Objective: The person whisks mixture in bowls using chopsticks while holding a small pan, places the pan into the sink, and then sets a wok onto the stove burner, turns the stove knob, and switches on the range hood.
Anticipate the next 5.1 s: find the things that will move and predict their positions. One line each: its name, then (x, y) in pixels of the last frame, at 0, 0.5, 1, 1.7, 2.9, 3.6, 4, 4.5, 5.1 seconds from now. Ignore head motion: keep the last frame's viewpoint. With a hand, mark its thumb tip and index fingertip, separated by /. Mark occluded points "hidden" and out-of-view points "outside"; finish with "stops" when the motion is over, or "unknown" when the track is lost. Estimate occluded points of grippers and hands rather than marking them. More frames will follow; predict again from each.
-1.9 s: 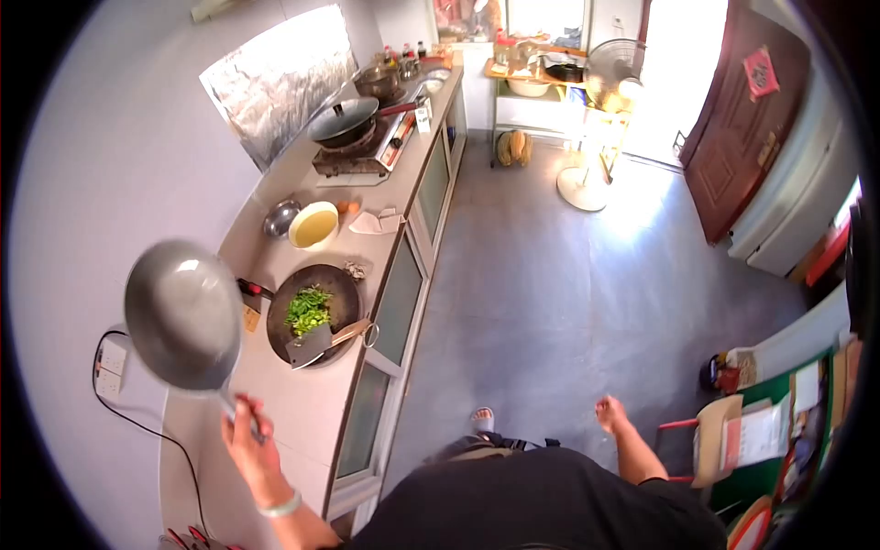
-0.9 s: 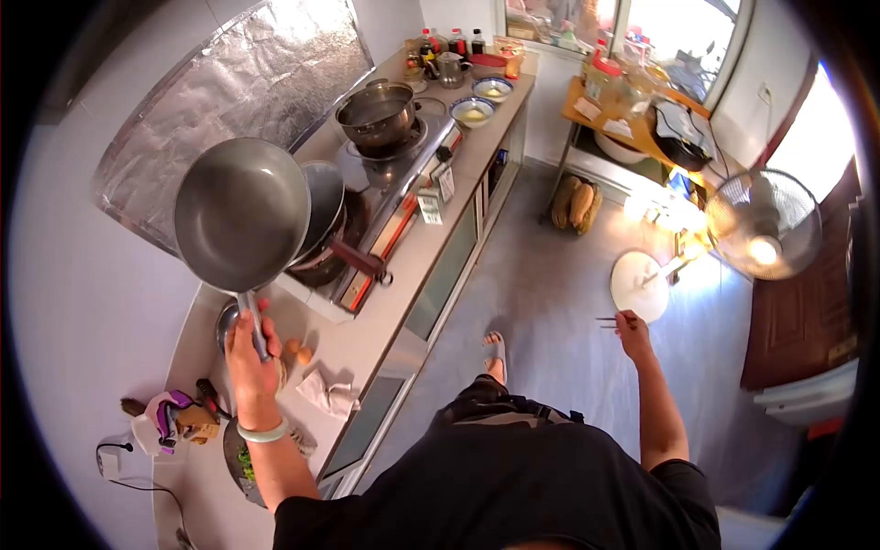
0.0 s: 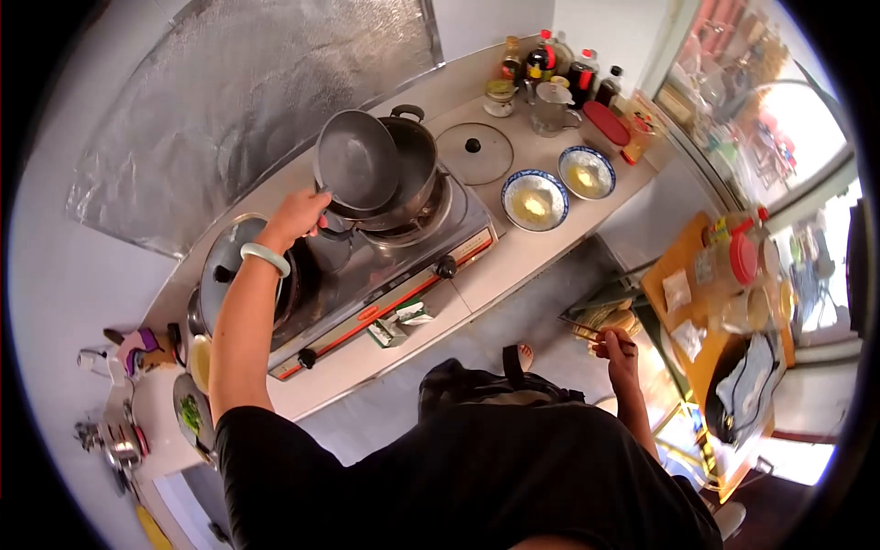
small gray pan: (357, 162) (357, 164) (366, 166) (378, 152) (562, 132) (568, 143) stops
pair of wooden chopsticks: (602, 338) (582, 291) (577, 288) (590, 275) (627, 177) (625, 185) (623, 179) (623, 166) (638, 179)
left hand: (330, 195)/(325, 213) (333, 195)/(318, 216) (345, 192)/(343, 212) (351, 211)/(352, 215) (562, 180)/(554, 180) (565, 185)/(559, 183) stops
right hand: (610, 333)/(602, 332) (598, 287)/(591, 289) (592, 283)/(584, 285) (609, 271)/(601, 271) (642, 175)/(633, 176) (639, 183)/(630, 184) (636, 176)/(627, 178) (637, 165)/(629, 167) (650, 172)/(643, 176)

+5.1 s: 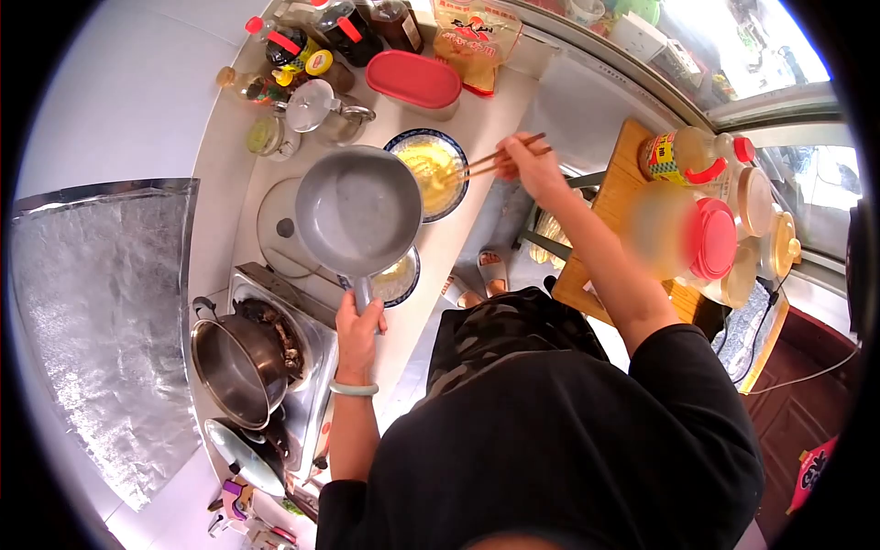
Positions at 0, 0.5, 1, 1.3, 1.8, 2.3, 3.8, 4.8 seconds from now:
small gray pan: (357, 212) (360, 206) (352, 207) (349, 208) (354, 204) (349, 203) (329, 215) (325, 220)
pair of wooden chopsticks: (492, 161) (473, 156) (474, 161) (476, 157) (500, 166) (467, 165) (465, 168) (457, 152)
left hand: (378, 300)/(374, 293) (381, 291)/(376, 283) (375, 292)/(370, 283) (373, 296)/(369, 287) (377, 290)/(372, 283) (374, 289)/(368, 279) (359, 302)/(353, 290) (358, 307)/(352, 295)
right hand: (509, 138)/(500, 147) (487, 136)/(477, 145) (495, 141)/(485, 149) (496, 141)/(486, 148) (519, 149)/(509, 156) (487, 147)/(479, 155) (479, 145)/(472, 153) (474, 135)/(467, 144)

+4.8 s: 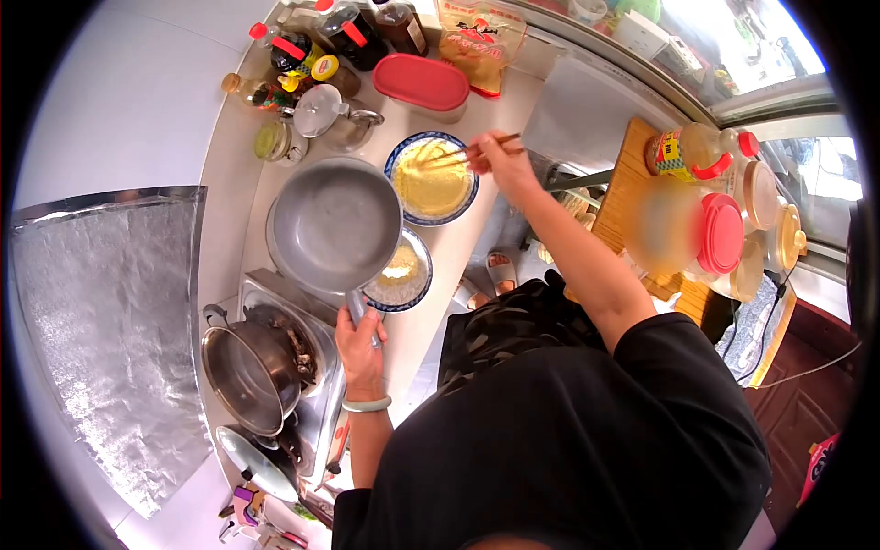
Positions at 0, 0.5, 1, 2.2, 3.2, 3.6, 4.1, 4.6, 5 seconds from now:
small gray pan: (337, 224) (335, 228) (336, 229) (350, 225) (363, 212) (357, 216) (354, 217) (359, 214) (363, 211)
pair of wooden chopsticks: (467, 154) (474, 165) (491, 162) (475, 171) (479, 163) (471, 169) (505, 163) (484, 141) (481, 138)
left hand: (373, 311)/(366, 299) (373, 313)/(365, 300) (372, 316)/(365, 303) (381, 311)/(376, 301) (391, 297)/(385, 287) (386, 299)/(382, 289) (384, 300)/(379, 290) (390, 296)/(384, 287) (392, 293)/(386, 283)
right hand: (484, 136)/(477, 146) (485, 138)/(478, 149) (502, 138)/(495, 150) (483, 158)/(476, 168) (497, 149)/(488, 157) (490, 152)/(482, 159) (507, 146)/(500, 155) (501, 126)/(492, 133) (493, 122)/(483, 131)

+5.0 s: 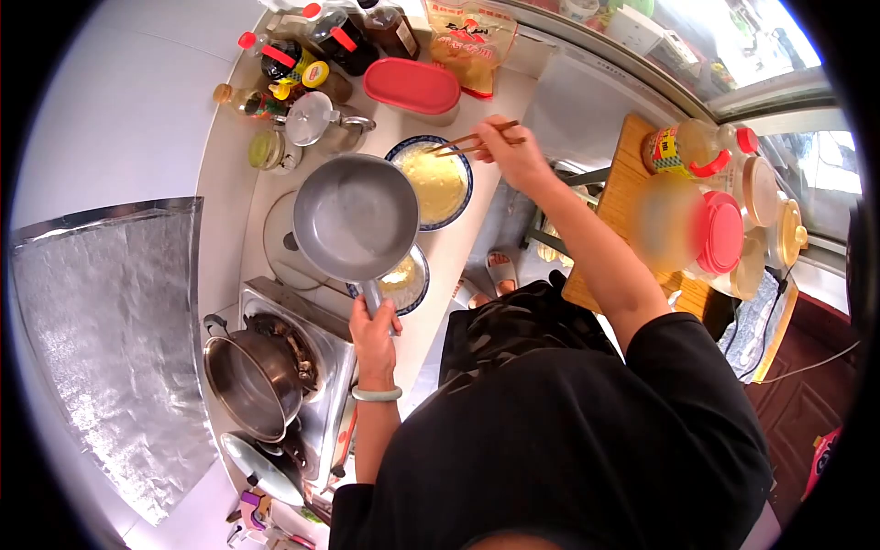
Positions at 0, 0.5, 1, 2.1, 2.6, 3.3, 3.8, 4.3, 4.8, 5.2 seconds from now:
small gray pan: (356, 219) (349, 220) (331, 224) (336, 230) (335, 229) (352, 223) (354, 221) (356, 217) (357, 215) (349, 216)
pair of wooden chopsticks: (473, 142) (454, 165) (476, 175) (430, 210) (465, 195) (490, 189) (484, 165) (468, 183) (501, 177) (506, 176)
left hand: (387, 300)/(382, 290) (383, 303)/(378, 292) (367, 306)/(360, 296) (368, 313)/(362, 303) (368, 311)/(362, 303) (381, 308)/(375, 300) (386, 307)/(379, 296) (388, 302)/(382, 292) stops
right hand: (484, 125)/(475, 135) (456, 148)/(453, 160) (480, 153)/(477, 166) (437, 219)/(435, 213) (472, 203)/(467, 197) (505, 174)/(493, 180) (500, 156)/(489, 161) (478, 170)/(471, 178) (513, 157)/(501, 165) (517, 160)/(506, 168)

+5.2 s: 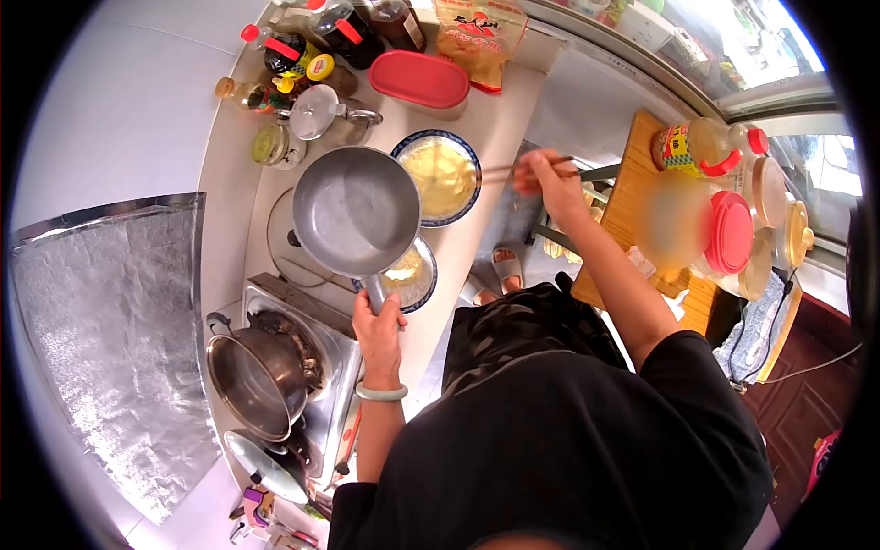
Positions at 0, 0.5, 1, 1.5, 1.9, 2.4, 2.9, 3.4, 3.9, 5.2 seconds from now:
small gray pan: (356, 212) (350, 214) (348, 215) (361, 207) (356, 206) (353, 206) (344, 210) (320, 223) (319, 226) (361, 196)
pair of wooden chopsticks: (517, 172) (486, 150) (470, 161) (487, 178) (478, 183) (495, 173) (511, 164) (510, 162) (466, 180) (505, 187)
left hand: (395, 295)/(385, 286) (389, 296)/(381, 287) (386, 297)/(378, 290) (397, 292)/(387, 284) (397, 292)/(385, 282) (393, 289)/(380, 283) (383, 296)/(376, 286) (367, 305)/(361, 294) (366, 308)/(359, 296) (398, 284)/(383, 277)
right hand: (528, 155)/(517, 164) (507, 136)/(496, 144) (489, 142)/(480, 153) (504, 154)/(494, 164) (499, 160)/(488, 171) (511, 149)/(502, 159) (526, 141)/(516, 152) (524, 139)/(515, 150) (487, 155)/(480, 166) (521, 165)/(511, 174)

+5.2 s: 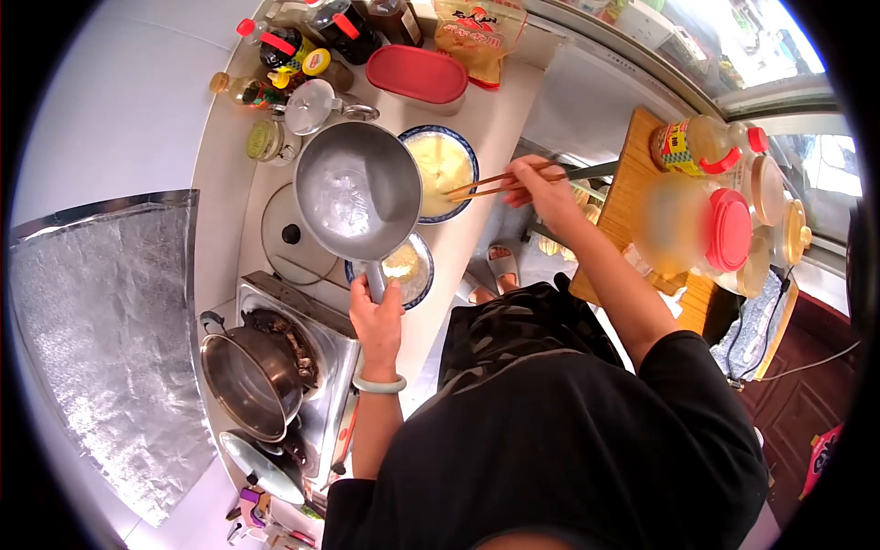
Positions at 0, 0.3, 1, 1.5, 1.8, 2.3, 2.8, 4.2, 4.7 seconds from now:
small gray pan: (357, 191) (336, 200) (314, 221) (349, 207) (362, 197) (363, 185) (367, 179) (218, 373) (229, 419)
pair of wooden chopsticks: (503, 183) (495, 143) (490, 134) (492, 144) (504, 158) (493, 147) (478, 172) (483, 158) (472, 170)
left hand: (395, 282)/(379, 275) (378, 292)/(368, 282) (363, 309)/(353, 298) (387, 291)/(377, 286) (396, 282)/(386, 278) (398, 279)/(382, 271) (401, 281)/(379, 270) (283, 456)/(289, 435) (265, 460)/(272, 460)
right hand: (520, 161)/(509, 169) (508, 128)/(499, 134) (506, 115)/(495, 123) (509, 125)/(498, 133) (523, 139)/(512, 147) (508, 130)/(498, 137) (495, 147)/(485, 156) (500, 138)/(492, 144) (490, 147)/(483, 153)

